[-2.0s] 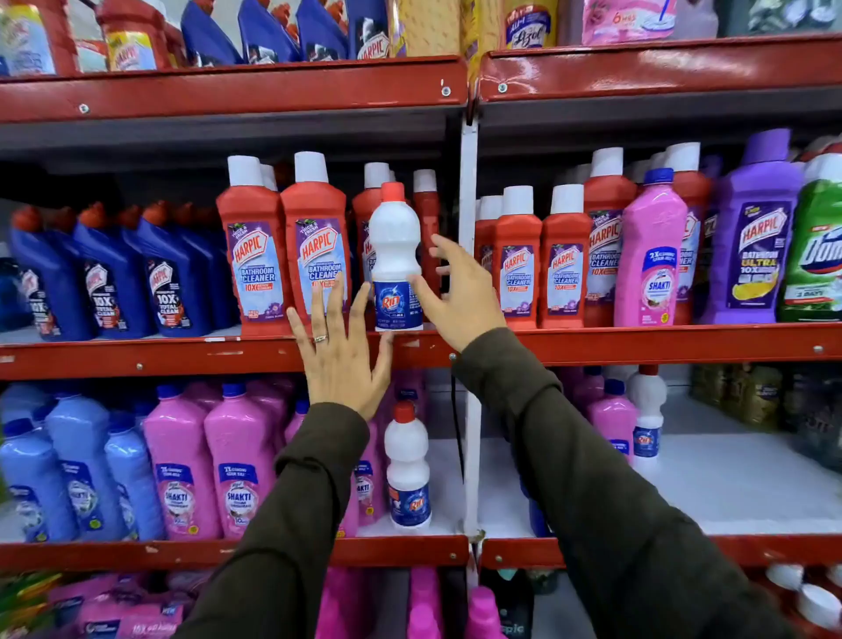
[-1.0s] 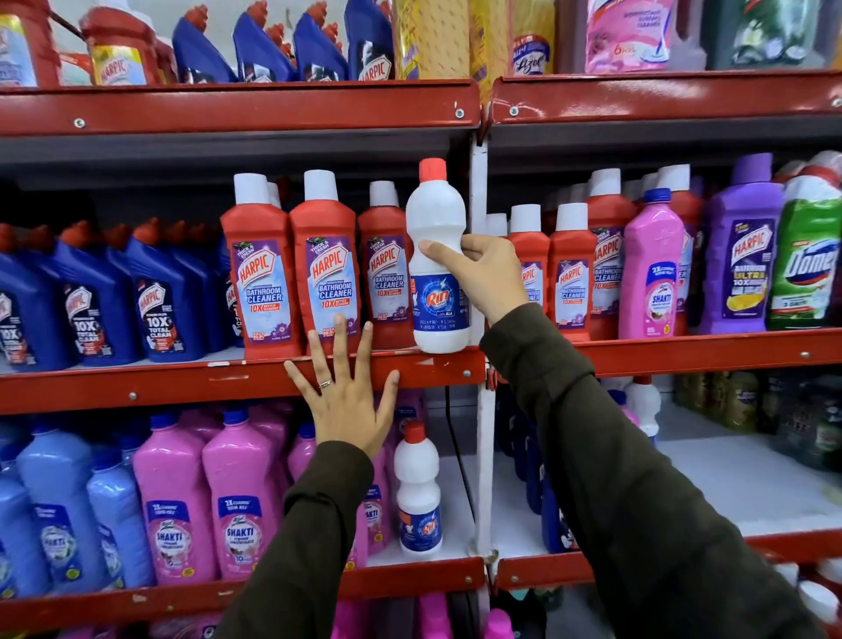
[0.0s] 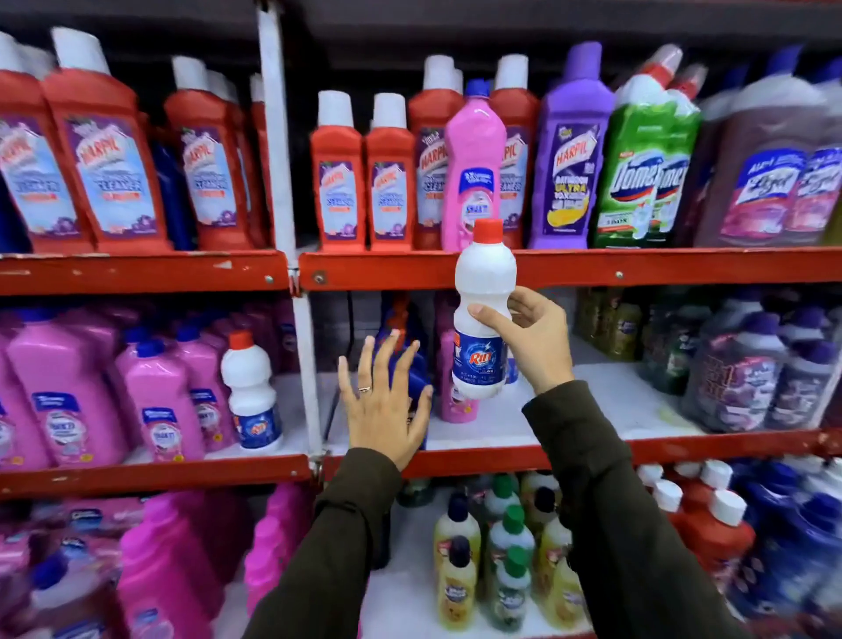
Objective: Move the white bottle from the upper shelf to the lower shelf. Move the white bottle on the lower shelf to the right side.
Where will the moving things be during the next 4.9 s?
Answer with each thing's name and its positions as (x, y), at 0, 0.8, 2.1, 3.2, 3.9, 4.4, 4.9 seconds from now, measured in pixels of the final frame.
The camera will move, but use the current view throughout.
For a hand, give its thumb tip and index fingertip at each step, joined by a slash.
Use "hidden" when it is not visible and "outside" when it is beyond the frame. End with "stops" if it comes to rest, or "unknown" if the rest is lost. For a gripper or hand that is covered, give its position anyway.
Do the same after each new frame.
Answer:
white Rin bottle with red cap: (483, 311) (525, 359) (512, 355) stops
white Rin bottle with red cap: (250, 393) (250, 393) (250, 393) (250, 393) (247, 389) (250, 384) (289, 398)
left hand: (425, 388)/(411, 346) (490, 437)/(472, 427) (492, 437)/(474, 419) (297, 477)/(294, 448) (234, 477)/(227, 461) (234, 479)/(229, 462) (255, 480)/(239, 453)
right hand: (475, 311)/(488, 295) (520, 363)/(528, 347) (521, 370)/(532, 351) (344, 449)/(357, 423) (230, 396)/(267, 363) (236, 391)/(266, 361) (282, 408)/(311, 366)

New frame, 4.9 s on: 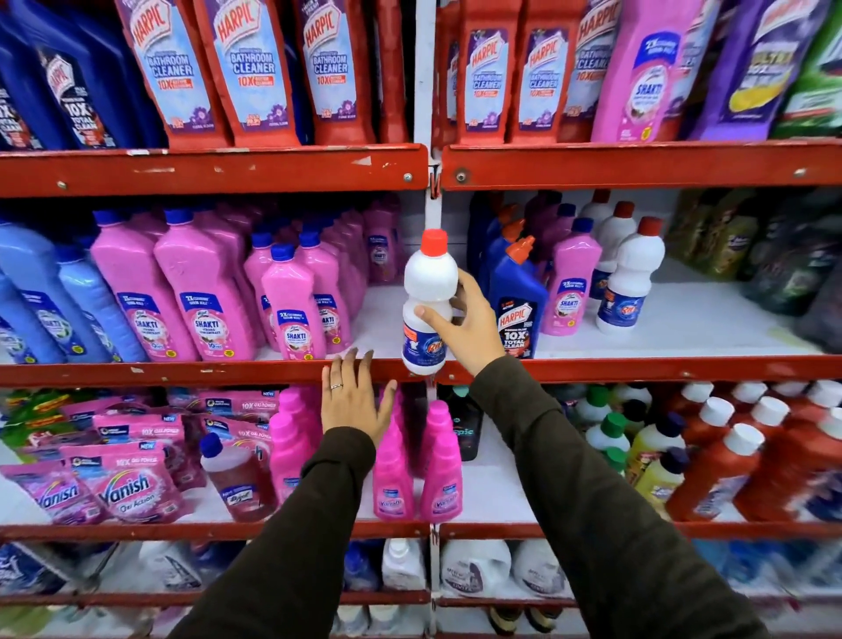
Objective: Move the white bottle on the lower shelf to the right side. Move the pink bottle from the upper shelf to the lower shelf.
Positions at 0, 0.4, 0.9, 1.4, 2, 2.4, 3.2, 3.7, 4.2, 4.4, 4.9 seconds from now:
white Rin bottle with red cap: (429, 303) (543, 324) (669, 288) (659, 297) (671, 298) stops
pink Shakti bottle with blue cap: (647, 61) (647, 61) (647, 61) (647, 61) (647, 61) (647, 61) (647, 41) (667, 16) (654, 166) (634, 226) (598, 287)
left hand: (390, 378)/(365, 355) (493, 391)/(472, 364) (608, 376)/(584, 355) (604, 375)/(576, 355) (605, 361)/(590, 330) (603, 263)/(592, 226) (546, 181)/(523, 130) (552, 184)/(524, 127) (524, 273)/(504, 226) (511, 317)/(488, 274) (509, 367)/(473, 341)
right hand: (422, 312)/(443, 273) (536, 331)/(561, 290) (661, 300)/(683, 264) (651, 302)/(670, 273) (677, 294)/(701, 258) (665, 216)/(692, 172) (605, 81)/(664, 64) (625, 50)/(694, 17) (612, 199)/(681, 160) (598, 256)/(659, 221) (563, 312)/(617, 288)

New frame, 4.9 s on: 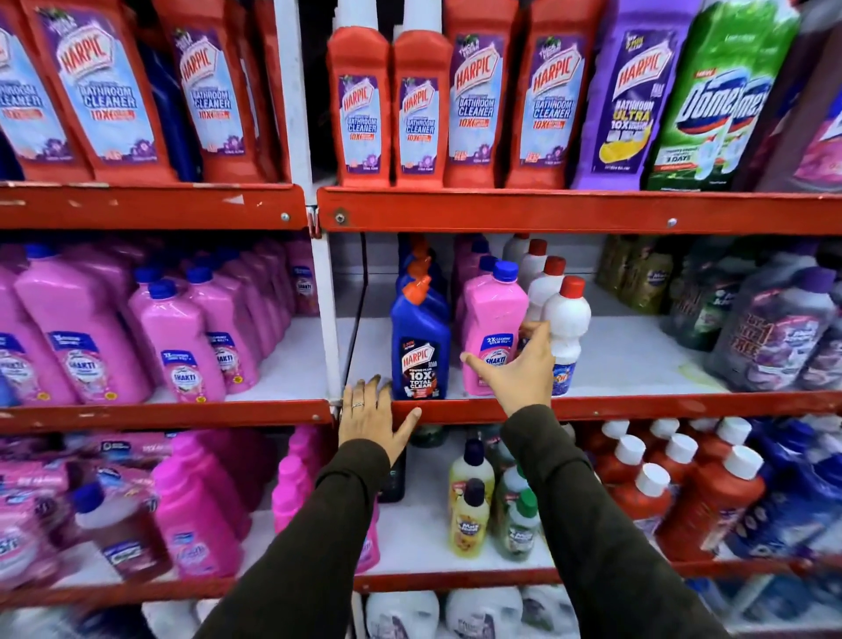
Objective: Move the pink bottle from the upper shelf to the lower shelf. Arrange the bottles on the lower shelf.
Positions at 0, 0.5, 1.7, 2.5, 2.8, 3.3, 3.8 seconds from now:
left hand: (417, 409)/(385, 380) (414, 410)/(385, 384) (403, 350)/(394, 331) (478, 345)/(463, 340) (479, 342)/(475, 338) (498, 376)/(498, 365) (541, 347)/(542, 353)
right hand: (462, 354)/(515, 330) (464, 362)/(510, 339) (447, 362)/(451, 344) (526, 343)/(501, 343) (526, 344)/(503, 346) (588, 372)/(573, 365) (602, 349)/(565, 348)

